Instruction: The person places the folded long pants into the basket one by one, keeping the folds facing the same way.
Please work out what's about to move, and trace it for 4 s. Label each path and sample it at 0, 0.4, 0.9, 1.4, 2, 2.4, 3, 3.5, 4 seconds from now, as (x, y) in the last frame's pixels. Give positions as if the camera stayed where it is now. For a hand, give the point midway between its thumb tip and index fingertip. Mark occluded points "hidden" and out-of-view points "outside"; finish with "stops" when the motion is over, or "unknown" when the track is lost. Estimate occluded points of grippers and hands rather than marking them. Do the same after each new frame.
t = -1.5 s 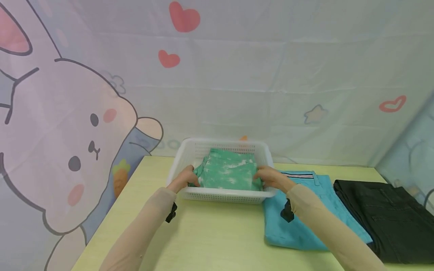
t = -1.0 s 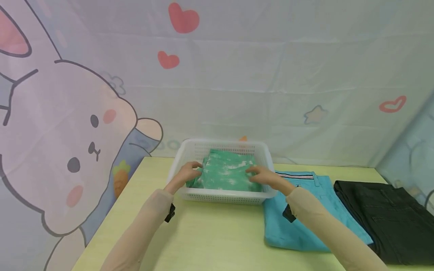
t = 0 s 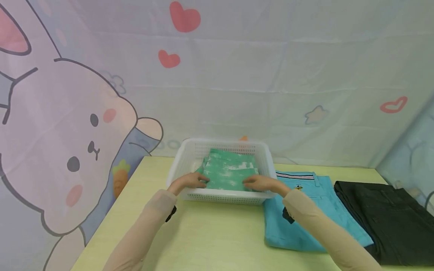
left hand: (208, 180) (209, 181) (207, 178) (210, 173) (215, 174) (217, 174) (218, 175) (215, 173) (214, 173)
right hand: (240, 180) (240, 181) (240, 179) (245, 173) (248, 175) (249, 177) (254, 178) (257, 178) (260, 179)

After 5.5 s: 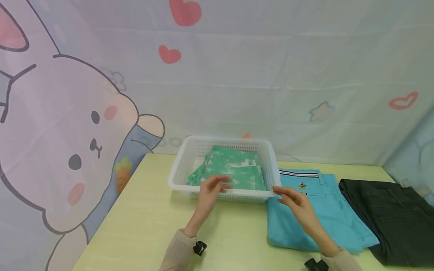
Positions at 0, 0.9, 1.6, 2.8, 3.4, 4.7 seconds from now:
left hand: (226, 177) (240, 187) (246, 195) (253, 205) (254, 210) (257, 212)
right hand: (273, 188) (278, 195) (282, 204) (294, 214) (301, 216) (318, 215)

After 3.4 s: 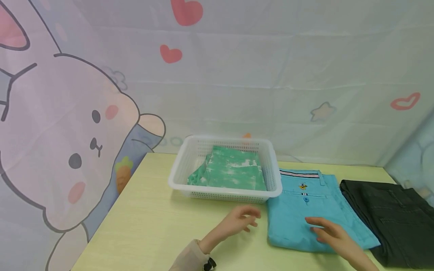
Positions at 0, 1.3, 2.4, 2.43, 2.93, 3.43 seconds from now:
left hand: (254, 210) (257, 212) (261, 219) (261, 219) (263, 220) (265, 220)
right hand: (301, 217) (318, 216) (326, 214) (326, 214) (330, 215) (332, 219)

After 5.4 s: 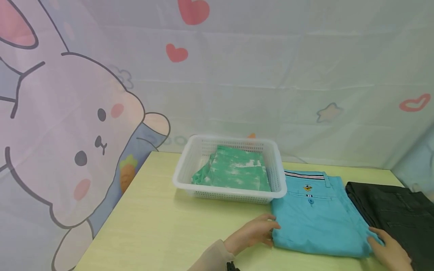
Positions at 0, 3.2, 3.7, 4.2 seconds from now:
right hand: (361, 229) (353, 239) unknown

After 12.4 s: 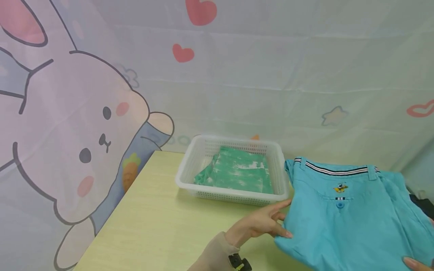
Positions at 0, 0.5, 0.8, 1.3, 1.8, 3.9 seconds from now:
light blue folded pants: (353, 222) (340, 218) (331, 215) (322, 211) (309, 208) (308, 211)
left hand: (287, 211) (278, 208) (272, 208) (266, 204) (256, 202) (256, 192)

